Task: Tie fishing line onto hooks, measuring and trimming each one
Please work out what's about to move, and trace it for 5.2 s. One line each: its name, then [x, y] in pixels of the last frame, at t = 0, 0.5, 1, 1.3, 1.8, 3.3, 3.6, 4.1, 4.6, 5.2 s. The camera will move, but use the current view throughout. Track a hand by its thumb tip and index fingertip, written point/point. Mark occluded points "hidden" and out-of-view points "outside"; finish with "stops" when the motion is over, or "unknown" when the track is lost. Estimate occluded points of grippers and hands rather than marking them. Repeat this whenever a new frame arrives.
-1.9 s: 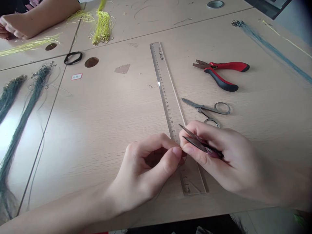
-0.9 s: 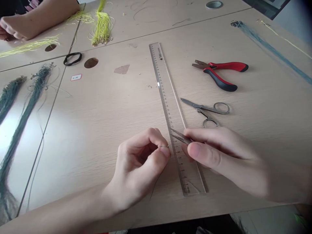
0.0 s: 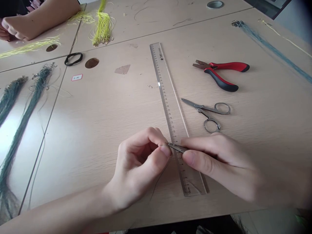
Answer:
purple-handled thread snips: [189, 151] [190, 151] [189, 151] [189, 150] [190, 150] [200, 142] [205, 142] [191, 153] stops
small fishing hook with line: [166, 144] [166, 144] [165, 144] [165, 144] [166, 145] [179, 157] [174, 152] [166, 152] stops
left hand: [169, 144]/[166, 159] [169, 145]/[165, 160] [168, 145]/[164, 161] [167, 144]/[163, 160] [167, 145]/[162, 161] [178, 161]/[178, 174] [176, 155]/[172, 169] [174, 153]/[170, 169] [173, 151]/[170, 170] [173, 149]/[167, 167]
right hand: [175, 162]/[186, 176] [176, 158]/[187, 171] [176, 159]/[195, 172] [175, 160]/[190, 173] [175, 156]/[195, 174] [179, 153]/[192, 161] [185, 151]/[197, 162] [180, 159]/[192, 177] [178, 157]/[182, 173] [178, 157]/[185, 173]

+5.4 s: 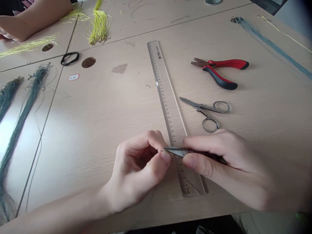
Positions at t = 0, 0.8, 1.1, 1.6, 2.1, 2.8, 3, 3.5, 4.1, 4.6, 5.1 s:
purple-handled thread snips: [190, 153] [190, 153] [189, 153] [203, 135] [196, 144] [197, 143] [200, 144] [190, 155] stops
small fishing hook with line: [163, 150] [163, 151] [162, 151] [169, 153] [177, 159] [176, 157] [168, 152] [164, 153] stops
left hand: [170, 151]/[165, 170] [170, 149]/[165, 170] [170, 150]/[165, 169] [172, 153]/[166, 171] [176, 160]/[175, 174] [176, 160]/[172, 174] [172, 154]/[167, 171] [175, 156]/[169, 172] [173, 156]/[167, 171] [174, 154]/[170, 171] [172, 153]/[167, 172]
right hand: [176, 157]/[186, 174] [177, 158]/[186, 175] [176, 157]/[187, 175] [181, 149]/[193, 161] [176, 152]/[195, 162] [177, 150]/[192, 160] [182, 151]/[195, 164] [175, 172]/[188, 178] [174, 172]/[181, 177] [174, 170]/[184, 177] [176, 169]/[191, 178]

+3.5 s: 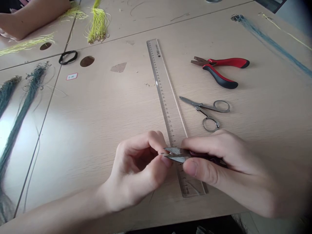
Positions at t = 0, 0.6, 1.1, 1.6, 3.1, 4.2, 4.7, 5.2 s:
purple-handled thread snips: [190, 155] [190, 155] [190, 154] [188, 154] [188, 154] [208, 159] [206, 159] [205, 154]
small fishing hook with line: [163, 153] [163, 153] [163, 153] [162, 152] [162, 152] [174, 157] [181, 169] [180, 166]
left hand: [175, 156]/[168, 172] [172, 156]/[166, 171] [173, 154]/[169, 171] [172, 153]/[166, 172] [173, 153]/[165, 171] [184, 163]/[176, 176] [188, 175]/[171, 186] [186, 170]/[168, 182]
right hand: [175, 172]/[188, 179] [174, 172]/[181, 177] [174, 170]/[184, 177] [176, 169]/[191, 178] [176, 159]/[191, 177] [188, 163]/[177, 165] [193, 166]/[191, 172] [189, 160]/[197, 163]

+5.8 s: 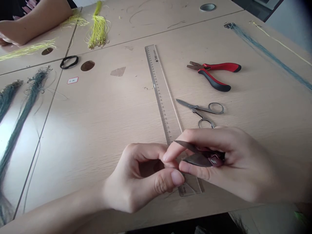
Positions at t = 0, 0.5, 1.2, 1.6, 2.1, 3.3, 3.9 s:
purple-handled thread snips: [205, 157] [204, 144] [205, 139] [204, 135] [202, 138] [198, 145] [197, 157]
small fishing hook with line: [177, 167] [178, 162] [178, 156] [175, 147] [176, 150] [176, 159] [175, 161]
left hand: [188, 175]/[174, 193] [184, 170]/[168, 183] [186, 164]/[175, 176] [172, 147]/[171, 163] [172, 147]/[169, 158] [176, 153]/[166, 168] [175, 155]/[162, 169]
right hand: [179, 168]/[173, 169] [176, 151]/[185, 167] [177, 153]/[188, 164] [177, 147]/[189, 157] [176, 151]/[189, 157] [175, 158]/[186, 165] [185, 168]/[190, 169]

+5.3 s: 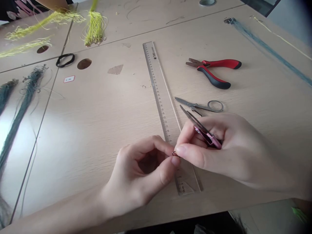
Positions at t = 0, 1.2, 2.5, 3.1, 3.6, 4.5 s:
purple-handled thread snips: [202, 130] [188, 139] [179, 149] stops
small fishing hook with line: [175, 153] [157, 148] [152, 138] stops
left hand: [180, 158]/[176, 163] [164, 150]/[160, 160] [159, 139]/[158, 148] [158, 139]/[157, 148] [159, 139]/[157, 148] [160, 139]/[159, 148]
right hand: [174, 149]/[187, 162] [173, 146]/[181, 161] [166, 154]/[179, 171] [168, 152]/[178, 168] [168, 151]/[180, 168] [168, 152]/[184, 169]

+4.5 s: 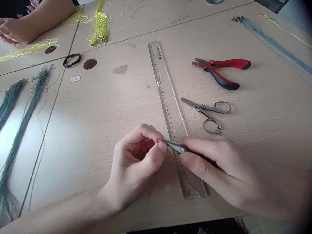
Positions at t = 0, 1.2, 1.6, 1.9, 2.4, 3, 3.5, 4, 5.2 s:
right hand: [174, 154]/[190, 172] [174, 155]/[191, 174] [174, 156]/[187, 175] [175, 155]/[189, 176] [176, 155]/[203, 175] [175, 153]/[199, 175] [177, 150]/[197, 175] [176, 153]/[185, 175] [176, 152]/[198, 175]

